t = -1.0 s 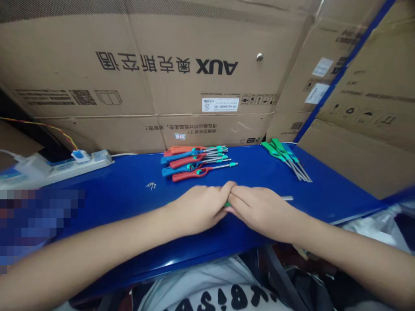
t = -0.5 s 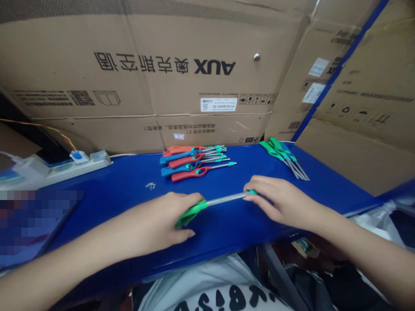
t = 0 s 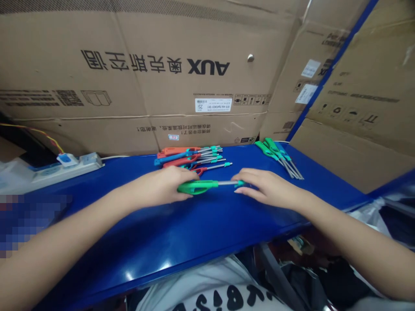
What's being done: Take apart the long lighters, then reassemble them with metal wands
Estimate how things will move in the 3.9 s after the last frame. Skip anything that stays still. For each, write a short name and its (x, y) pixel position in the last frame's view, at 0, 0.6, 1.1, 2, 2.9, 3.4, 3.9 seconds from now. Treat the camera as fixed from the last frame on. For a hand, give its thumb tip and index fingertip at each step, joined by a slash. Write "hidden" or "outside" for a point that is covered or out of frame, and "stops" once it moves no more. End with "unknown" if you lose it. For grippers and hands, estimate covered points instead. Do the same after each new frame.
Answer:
green long lighter: (207, 186) (188, 152) stops
green long lighter: (276, 152) (273, 151) (225, 203) (191, 167) (180, 156) stops
green long lighter: hidden hidden (272, 152) (272, 152) (223, 204) (219, 241) (220, 236)
right hand: (238, 188)/(233, 182) (279, 158)/(281, 154) (226, 205)/(232, 204) (257, 167)/(258, 165) (228, 207)/(234, 207) (228, 249)/(234, 248) (224, 244)/(232, 239)

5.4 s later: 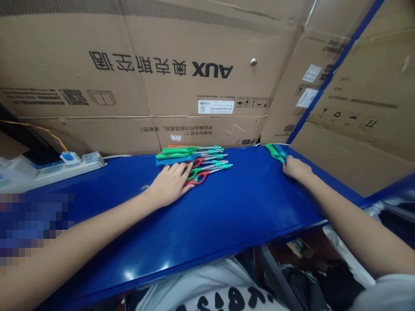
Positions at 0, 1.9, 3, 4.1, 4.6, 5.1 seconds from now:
green long lighter: (196, 172) (188, 178) stops
green long lighter: (278, 155) (204, 254) (194, 165) (189, 171) stops
blue lighter casing: (281, 151) (281, 151) (275, 145) (188, 240) (195, 202) (195, 203)
right hand: (283, 164)/(286, 163) (251, 246)/(259, 248) (281, 157)/(281, 158) (238, 227)/(243, 228) (236, 189)/(246, 194) (203, 213)/(204, 195)

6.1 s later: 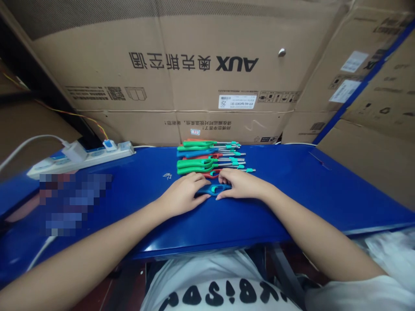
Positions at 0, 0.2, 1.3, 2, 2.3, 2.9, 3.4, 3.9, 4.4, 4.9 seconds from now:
right hand: (216, 201)/(222, 186) (217, 203)/(221, 186) (219, 204)/(222, 187) (218, 202)/(223, 189) (220, 202)/(224, 189) (225, 201)/(228, 185) (225, 196)/(225, 183) (224, 201)/(224, 189) (220, 198)/(218, 186) (230, 192)/(233, 188)

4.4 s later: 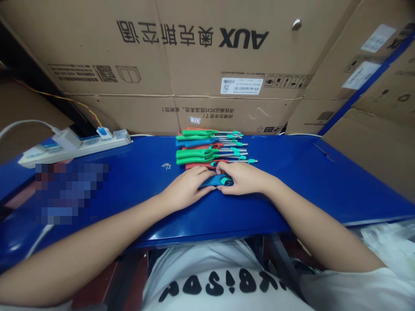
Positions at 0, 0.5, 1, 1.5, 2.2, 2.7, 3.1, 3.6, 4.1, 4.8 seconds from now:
blue lighter casing: (214, 181) (212, 175) (206, 155) (207, 180) (208, 176) (203, 166) (200, 161) (190, 148) (192, 160) (206, 174)
metal wand with wires and teal tip: hidden hidden (245, 180) (246, 181) (235, 167) (236, 157) (236, 153) (245, 139) (216, 168) (228, 179)
left hand: (215, 189)/(219, 177) (214, 180)/(214, 170) (207, 168)/(204, 159) (212, 188)/(208, 181) (209, 181)/(210, 178) (196, 171)/(203, 165) (196, 166)/(201, 161) (205, 159)/(201, 159) (216, 167)/(211, 172) (212, 188)/(215, 174)
right hand: (221, 189)/(219, 177) (231, 183)/(234, 179) (231, 184)/(234, 180) (237, 182)/(240, 182) (226, 167)/(231, 174) (232, 156)/(238, 163) (236, 154)/(243, 160) (246, 136)/(250, 147) (206, 176)/(209, 170) (223, 185)/(221, 182)

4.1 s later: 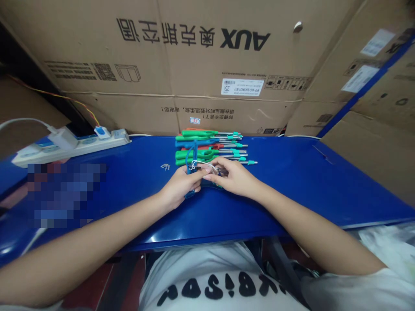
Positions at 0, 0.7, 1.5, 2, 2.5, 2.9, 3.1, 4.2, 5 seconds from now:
blue lighter casing: (192, 162) (206, 175) (214, 175) (214, 182) (200, 185) (149, 144) (150, 141) (146, 142) (146, 142)
metal wand with wires and teal tip: (217, 170) (229, 181) (291, 144) (302, 151) stops
red lighter casing: (217, 166) (217, 166) (217, 166) (217, 166) (217, 166) (202, 171) (203, 176) (208, 181) (212, 184)
left hand: (216, 169)/(211, 174) (212, 189)/(215, 175) (209, 185)/(217, 166) (210, 190)/(215, 176) (188, 189)/(192, 184) (140, 148)/(144, 145) (144, 147)/(149, 140) (209, 186)/(213, 176) (211, 189)/(214, 181)
right hand: (206, 177)/(209, 171) (223, 187)/(221, 184) (287, 147)/(292, 144) (268, 139)/(268, 137) (221, 170)/(217, 169) (220, 174)/(218, 170) (217, 179)/(217, 170) (217, 190)/(221, 175) (223, 188)/(225, 181)

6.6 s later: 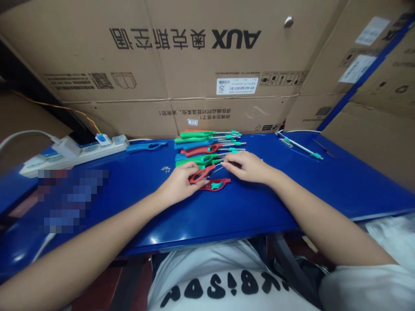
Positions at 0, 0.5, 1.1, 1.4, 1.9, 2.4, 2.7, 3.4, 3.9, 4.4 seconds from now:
red lighter casing: (202, 175) (200, 169) (189, 159) (193, 160) (198, 169) (200, 173) (201, 174) (204, 178) (205, 180) (209, 186)
red lighter casing half: (213, 186) (213, 186) (213, 186) (213, 186) (202, 183) (204, 185) (215, 190) (215, 190) (215, 190) hidden
metal wand with wires and teal tip: (224, 164) (229, 158) (238, 141) (216, 170) (218, 183) (215, 189) (234, 161) (283, 137) (292, 147) (292, 147)
left hand: (210, 181)/(200, 182) (204, 174)/(194, 176) (207, 169)/(200, 169) (215, 172)/(208, 178) (209, 189)/(207, 175) (209, 191)/(206, 181) (208, 185)/(204, 180) (205, 186)/(210, 180) (204, 191)/(209, 178) (206, 193)/(214, 177)
right hand: (223, 165)/(231, 171) (228, 158)/(239, 164) (236, 141)/(242, 153) (208, 180)/(209, 172) (216, 193)/(220, 187) (216, 197)/(213, 190) (226, 166)/(227, 164) (279, 140)/(276, 135) (277, 144)/(277, 139) (225, 162)/(221, 158)

